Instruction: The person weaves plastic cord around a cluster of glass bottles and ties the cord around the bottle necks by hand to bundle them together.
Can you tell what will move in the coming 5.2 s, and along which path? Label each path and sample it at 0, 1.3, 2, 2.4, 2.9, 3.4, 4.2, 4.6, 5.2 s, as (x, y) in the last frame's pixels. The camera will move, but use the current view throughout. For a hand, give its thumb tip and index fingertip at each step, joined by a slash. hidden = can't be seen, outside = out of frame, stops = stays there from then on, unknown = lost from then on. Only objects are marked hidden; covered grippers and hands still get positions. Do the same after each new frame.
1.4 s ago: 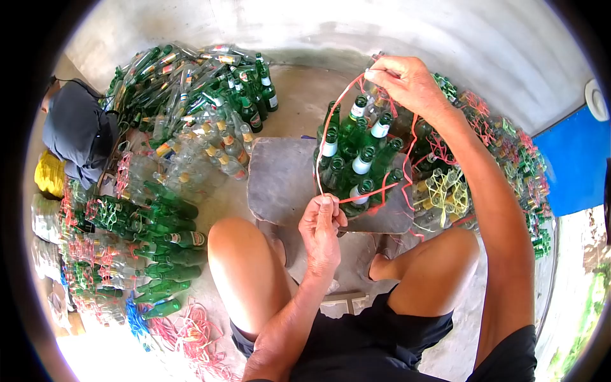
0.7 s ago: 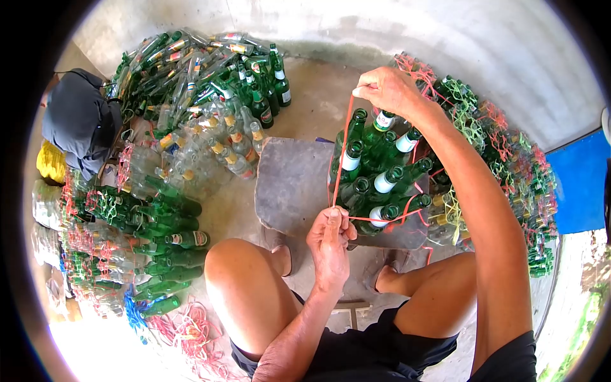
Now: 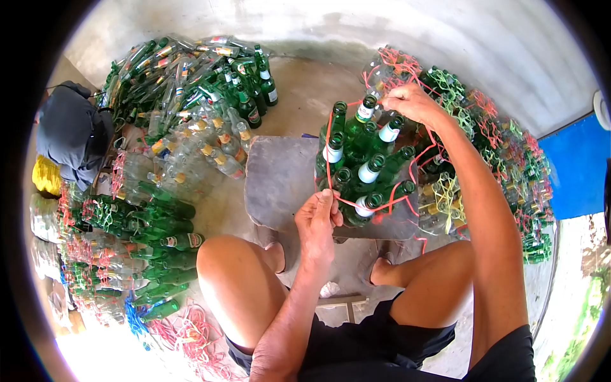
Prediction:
red plastic cord: (355, 204) (381, 205) (372, 210) (372, 209) stops
left hand: (328, 189)/(337, 196) (379, 214)/(365, 197) (412, 210)/(400, 189) (403, 204)/(392, 186) (404, 204)/(396, 188) (402, 204)/(393, 185) (408, 212)/(402, 200) (399, 205)/(395, 191) (399, 205)/(392, 188)
right hand: (387, 102)/(389, 107) (421, 188)/(421, 186) (425, 190)/(423, 188) (423, 195)/(424, 196) (422, 203)/(423, 202) (411, 218)/(418, 220) (404, 219)/(407, 216) (404, 188)/(405, 188) (411, 177)/(412, 177)

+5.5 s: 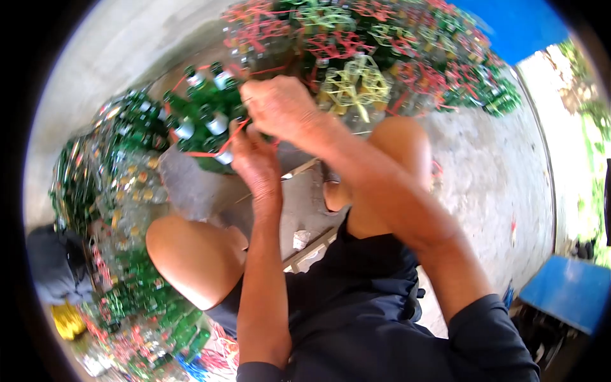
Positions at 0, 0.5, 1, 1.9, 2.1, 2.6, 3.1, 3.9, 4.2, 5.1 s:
red plastic cord: (218, 154) (227, 139) (234, 135) (245, 124) (238, 128) (232, 136) (220, 149) (223, 145) (222, 140) (225, 130)
left hand: (251, 129)/(236, 124) (231, 132)/(244, 120) (245, 127)/(256, 117) (254, 136)/(262, 144) (251, 137)/(257, 142) (238, 146)/(248, 149) (230, 148)/(233, 155) (226, 148)/(239, 156) (226, 146)/(245, 149) (231, 135)/(254, 137)
right hand: (252, 101)/(254, 100) (251, 129)/(259, 120) (253, 137)/(259, 127) (270, 178)/(271, 170) (264, 189)/(258, 176) (270, 179)/(261, 171) (236, 127)/(239, 130) (222, 127)/(220, 128) (209, 123)/(212, 118) (203, 96)/(208, 93)

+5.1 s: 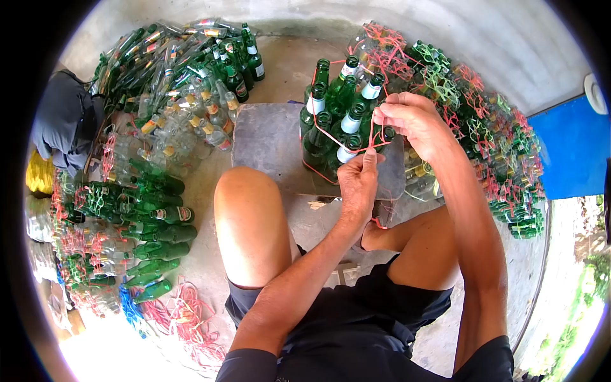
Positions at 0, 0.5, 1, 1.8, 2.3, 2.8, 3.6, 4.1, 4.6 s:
red plastic cord: (372, 141) (370, 139) (367, 138) (364, 149) (360, 150) (363, 151) (370, 140) (363, 141) (361, 147)
left hand: (372, 149)/(382, 161) (372, 147)/(387, 162) (371, 147)/(386, 160) (366, 164)/(377, 175) (357, 166)/(365, 173) (359, 169)/(361, 173) (351, 118)/(347, 123) (340, 139)/(340, 139) (337, 151)/(338, 151)
right hand: (383, 104)/(384, 103) (377, 112)/(377, 99) (369, 117)/(357, 100) (361, 117)/(353, 101) (372, 151)/(358, 105) (372, 148)/(360, 105) (374, 148)/(365, 108) (375, 148)/(367, 109) (374, 147)/(362, 105)

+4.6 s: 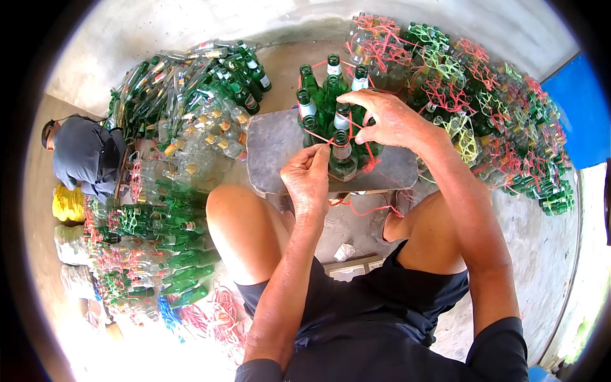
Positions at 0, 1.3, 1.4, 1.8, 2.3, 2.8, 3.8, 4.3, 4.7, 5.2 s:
red plastic cord: (347, 139) (332, 135) (331, 134) (337, 127) (342, 120) (342, 118) (330, 128) stops
left hand: (325, 148)/(327, 147) (327, 134)/(331, 144) (328, 134)/(332, 144) (327, 131)/(334, 139) (327, 132)/(335, 139) (330, 132)/(338, 139) (314, 139)/(320, 141) (307, 137)/(306, 142) (306, 113)/(306, 118) (302, 112)/(301, 111)
right hand: (361, 138)/(340, 99) (352, 122)/(340, 128) (351, 123)/(342, 126) (351, 114)/(353, 108) (361, 96)/(357, 94) (355, 86)/(356, 84) (330, 139)/(337, 97) (338, 138)/(340, 100) stops

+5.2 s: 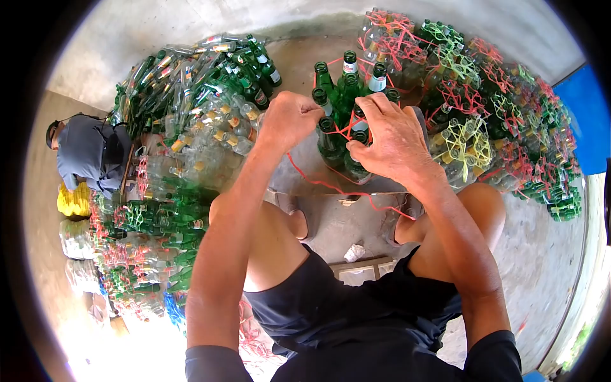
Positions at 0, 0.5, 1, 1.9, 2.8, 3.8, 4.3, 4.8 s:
red plastic cord: (344, 131) (343, 132) (341, 130) (344, 130) (352, 115) (347, 113) stops
left hand: (319, 113)/(318, 112) (315, 121)/(315, 122) (316, 124)/(317, 125) (322, 115)/(323, 119) (330, 112)/(331, 115) (315, 111)/(315, 113) (312, 108)/(314, 87) (313, 108)/(316, 90)
right hand: (358, 141)/(362, 104) (359, 138)/(361, 102) (330, 114)/(320, 115) (341, 115)/(343, 109) (372, 106)/(391, 105) (381, 104)/(386, 107) (350, 147)/(362, 130) (355, 146)/(370, 140)

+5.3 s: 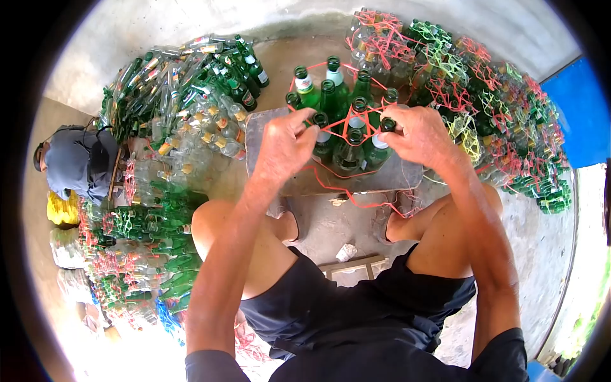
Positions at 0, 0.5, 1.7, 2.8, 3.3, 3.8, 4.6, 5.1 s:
red plastic cord: (346, 122) (353, 128) (347, 133) (342, 135) (335, 138) (316, 134) (318, 133) (323, 121)
left hand: (314, 129)/(312, 115) (328, 143)/(322, 130) (335, 113)/(333, 115) (312, 131)/(311, 129) (309, 141)/(309, 139) (309, 137)/(312, 138) (311, 131)/(317, 143) (313, 131)/(319, 136)
right hand: (384, 135)/(385, 118) (397, 123)/(391, 105) (364, 150)/(358, 144) (363, 150)/(358, 144) (359, 144)/(354, 137) (322, 125)/(309, 131) (334, 121)/(319, 125) (336, 106)/(338, 102)

